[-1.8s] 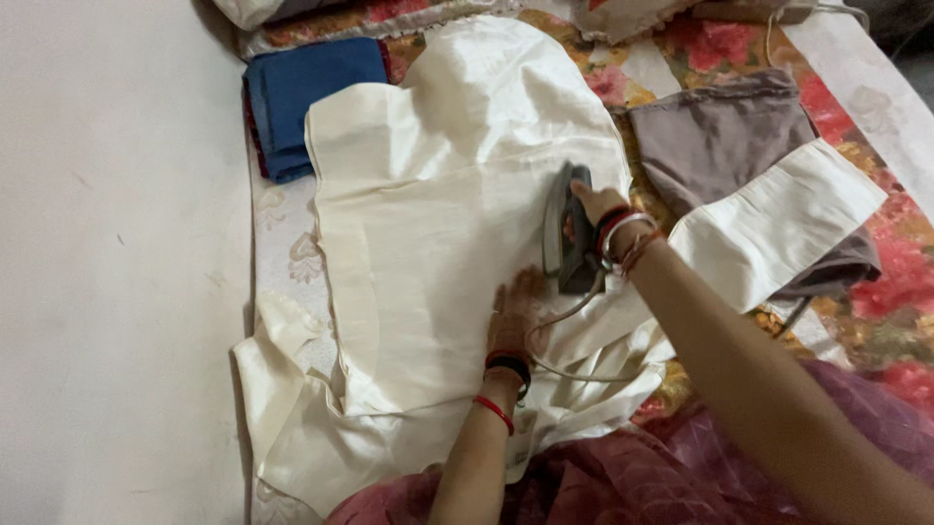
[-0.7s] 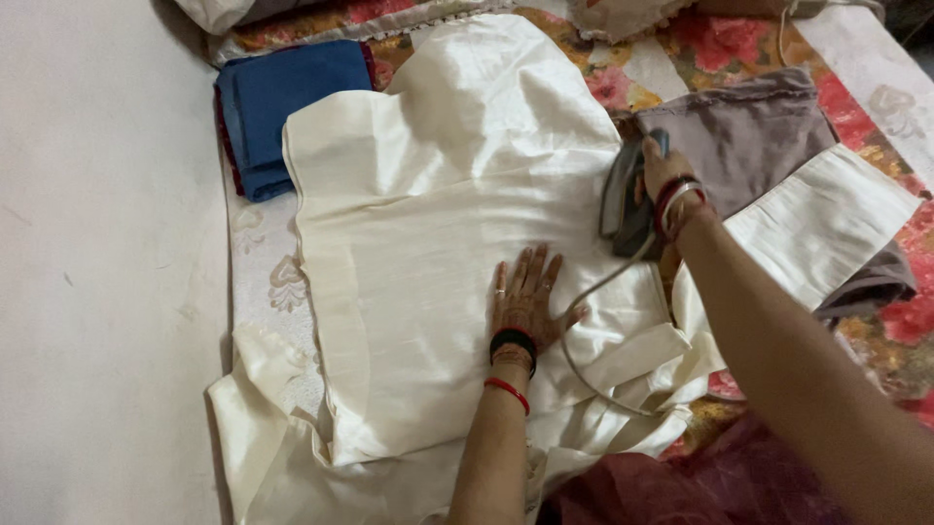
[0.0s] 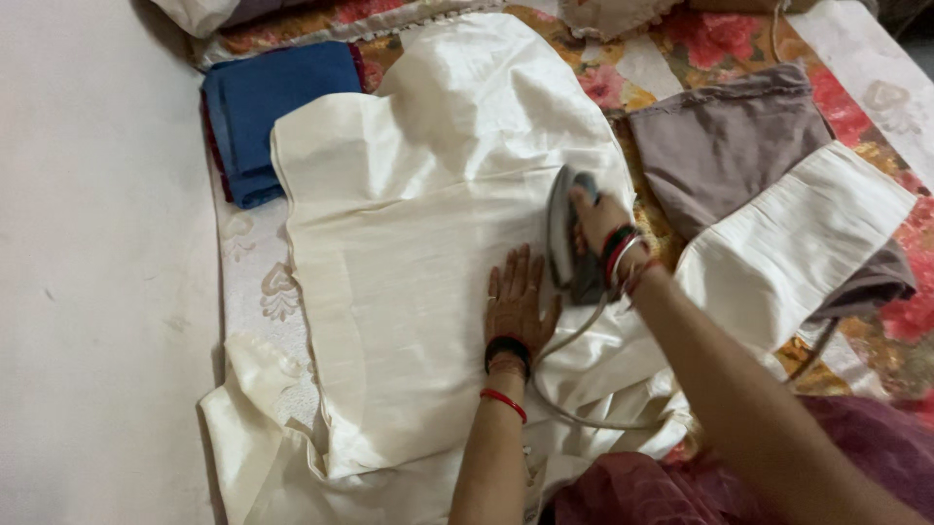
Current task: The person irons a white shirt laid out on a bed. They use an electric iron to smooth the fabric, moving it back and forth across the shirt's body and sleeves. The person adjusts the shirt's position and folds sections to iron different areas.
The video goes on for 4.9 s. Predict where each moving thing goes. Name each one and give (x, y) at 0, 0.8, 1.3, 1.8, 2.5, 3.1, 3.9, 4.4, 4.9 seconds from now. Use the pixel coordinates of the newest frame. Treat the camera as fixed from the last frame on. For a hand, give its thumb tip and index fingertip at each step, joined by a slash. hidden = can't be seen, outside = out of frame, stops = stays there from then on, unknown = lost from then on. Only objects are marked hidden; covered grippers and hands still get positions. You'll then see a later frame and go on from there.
grey electric iron: (576, 236) (597, 222) (488, 253) (431, 258) (399, 201) (346, 192) (313, 253) (372, 197) (453, 177)
left hand: (556, 296)/(537, 252) (554, 291)/(538, 255) (379, 221)/(360, 194) (332, 149)/(275, 95) (328, 162)/(286, 137) (289, 244)/(265, 228) (239, 257)/(210, 240) (309, 241)/(309, 232) (374, 226)/(344, 203)
right hand: (572, 190)/(580, 220) (592, 167)/(597, 207) (458, 221)/(486, 246) (394, 245)/(424, 249) (355, 179)/(383, 167) (296, 183)/(346, 164) (271, 255)/(316, 235) (326, 175)/(375, 172) (419, 148)/(463, 148)

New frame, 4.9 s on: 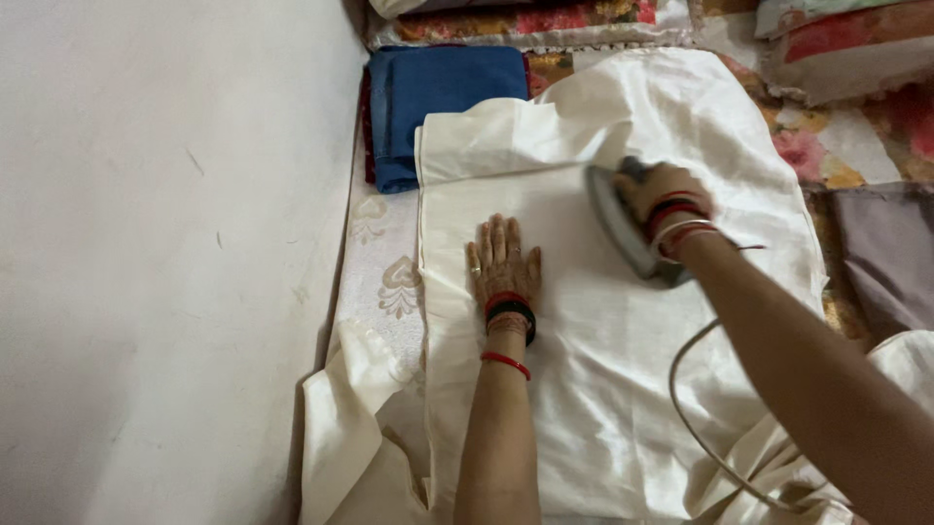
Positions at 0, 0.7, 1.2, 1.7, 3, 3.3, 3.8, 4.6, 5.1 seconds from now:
grey electric iron: (636, 219) (704, 212) (742, 226) (793, 274) (763, 235) (742, 220) (712, 211) (694, 220) (607, 251)
left hand: (536, 247)/(510, 216) (582, 238)/(562, 204) (658, 226)/(642, 192) (680, 233)/(652, 192) (668, 220)/(644, 192) (665, 217)/(640, 193) (663, 216)/(639, 193) (594, 232)/(573, 199) (513, 235)/(490, 204)
right hand: (613, 180)/(654, 190) (685, 171)/(724, 185) (728, 182)/(771, 196) (779, 226)/(814, 238) (748, 195)/(773, 212) (720, 181)/(758, 196) (686, 181)/(727, 185) (668, 181)/(703, 195) (580, 223)/(616, 227)

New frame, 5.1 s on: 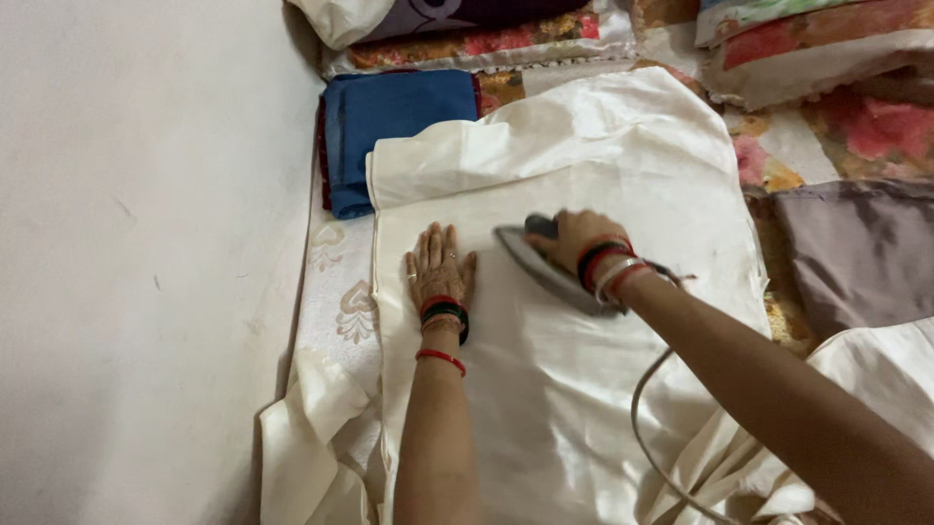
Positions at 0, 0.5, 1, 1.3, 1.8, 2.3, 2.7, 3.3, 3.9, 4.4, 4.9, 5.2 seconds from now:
grey electric iron: (558, 264) (504, 282) (459, 283) (434, 241) (606, 235) (644, 284) (768, 285) (594, 320) (690, 319) (563, 291) (667, 321) (726, 258)
left hand: (472, 254)/(447, 225) (443, 254)/(425, 236) (386, 269)/(362, 252) (394, 265)/(369, 249) (456, 263)/(419, 242) (585, 264)/(564, 232) (577, 268)/(550, 234) (542, 282)/(519, 256) (425, 352)/(403, 357) (400, 374)/(388, 392) (596, 293)/(568, 257) (604, 301)/(570, 265)
right hand: (527, 239)/(565, 239) (472, 267)/(512, 253) (424, 270)/(462, 250) (395, 227)/(437, 216) (579, 199)/(618, 205) (636, 251)/(673, 255) (766, 241)/(803, 259) (578, 291)/(609, 290) (672, 277)/(705, 288) (551, 249)/(575, 258) (654, 283)/(692, 289) (716, 220)/(758, 230)

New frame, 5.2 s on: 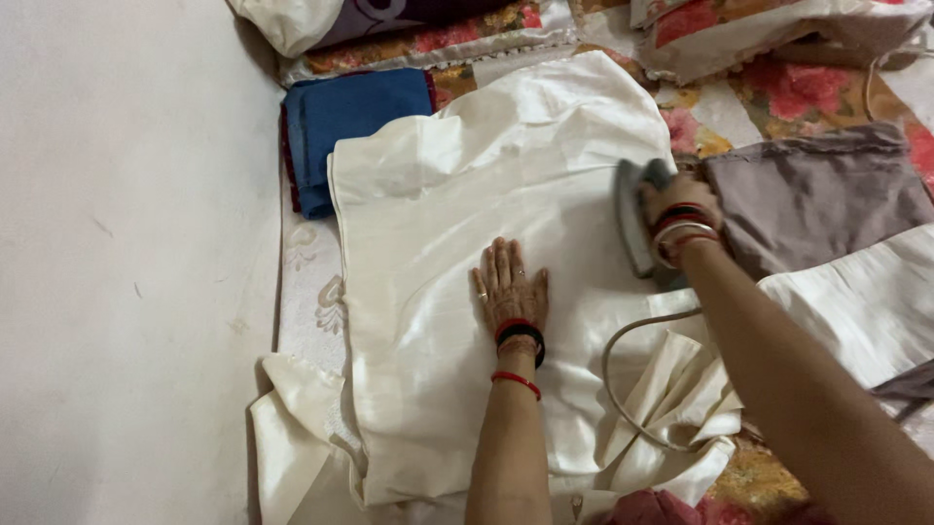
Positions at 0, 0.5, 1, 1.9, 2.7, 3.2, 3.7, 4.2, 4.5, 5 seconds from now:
grey electric iron: (651, 219) (742, 168) (845, 176) (789, 188) stops
white satin shirt: (505, 295) (505, 295) (505, 295) (505, 295) (513, 288) (531, 325) (530, 333) (514, 341) (513, 338) (512, 320)
left hand: (544, 270)/(512, 241) (543, 269)/(513, 239) (543, 270)/(512, 237) (541, 270)/(511, 238) (380, 281)/(338, 284) (370, 388)/(350, 368) (352, 296)/(333, 319) (326, 266)/(319, 256) (328, 242)/(314, 247) (338, 239)/(326, 207)
right hand: (638, 184)/(677, 189) (748, 157)/(753, 159) (836, 204)/(862, 185) (698, 237)/(721, 223) (657, 215)/(685, 178) (718, 291)/(700, 286) (680, 217)/(687, 222) (656, 174)/(663, 169) (643, 167)/(655, 143) (638, 159)/(641, 135)

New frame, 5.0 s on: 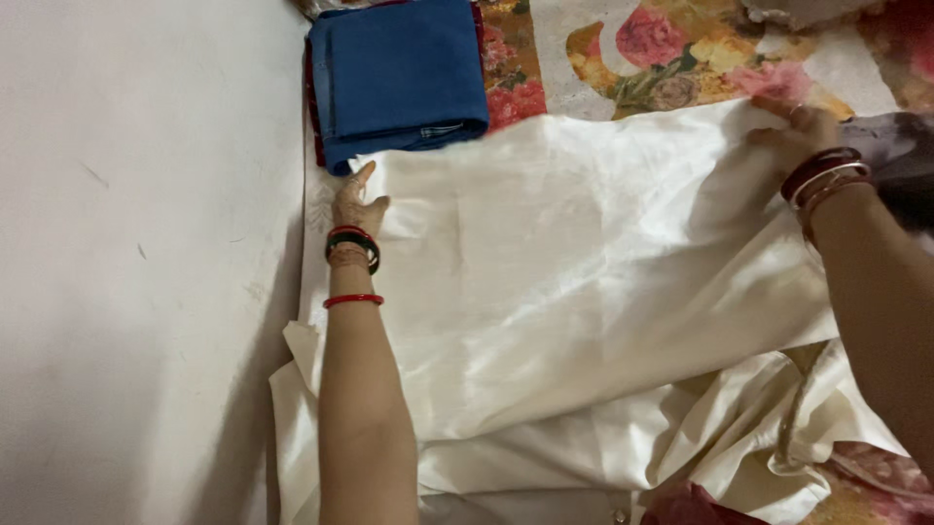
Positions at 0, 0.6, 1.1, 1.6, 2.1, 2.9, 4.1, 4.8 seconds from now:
grey electric iron: (905, 168) (905, 168) (905, 168) (905, 168) outside (729, 199) (783, 143) (710, 127)
white satin shirt: (576, 306) (572, 288) (566, 294) stops
left hand: (384, 197)/(372, 160) (380, 193)/(357, 157) (433, 179)/(402, 151) (480, 181)/(441, 150) (673, 318)/(666, 257) (714, 362)/(735, 324) (694, 356)/(706, 304) (681, 349)/(682, 290)
right hand: (749, 121)/(757, 90) (734, 128)/(761, 64) (661, 134)/(684, 91) (719, 158)/(753, 124) outside (710, 158)/(747, 161) (767, 80)/(794, 108) (684, 76)/(726, 90)

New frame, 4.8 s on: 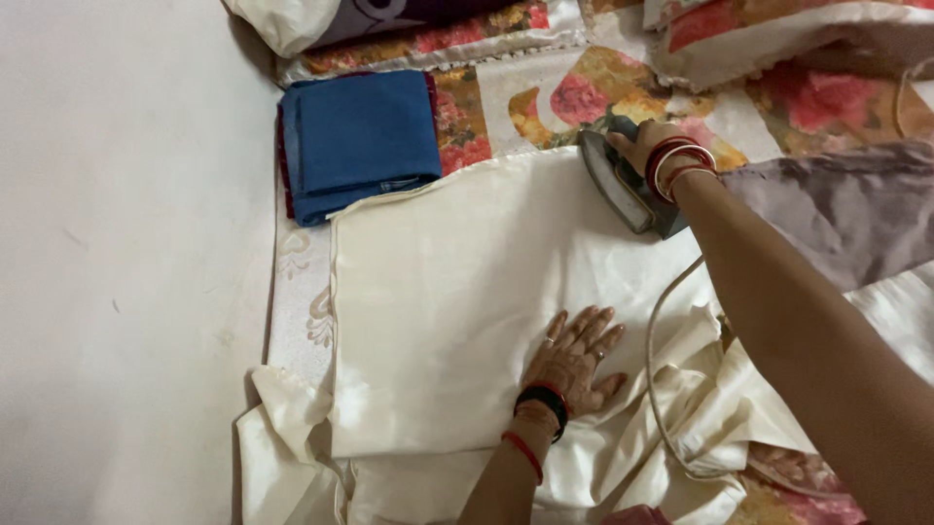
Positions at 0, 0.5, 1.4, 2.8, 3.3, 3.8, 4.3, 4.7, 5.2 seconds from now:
grey electric iron: (632, 179) (600, 287) (540, 294) (630, 187) (566, 236) (443, 225) (473, 207) (446, 279) (439, 235)
left hand: (621, 380)/(619, 324) (586, 351)/(568, 308) (563, 340)/(518, 296) (560, 346)/(520, 303) (562, 346)/(521, 303) (561, 347)/(516, 303) (560, 344)/(516, 303) (557, 341)/(512, 303) (518, 311)/(498, 298)
right hand: (608, 137)/(646, 147) (573, 250)/(610, 241) (534, 266)/(566, 249) (626, 135)/(657, 139) (560, 191)/(606, 194) (446, 196)/(485, 181) (481, 162)/(520, 159) (470, 240)/(511, 228) (459, 198)/(504, 190)

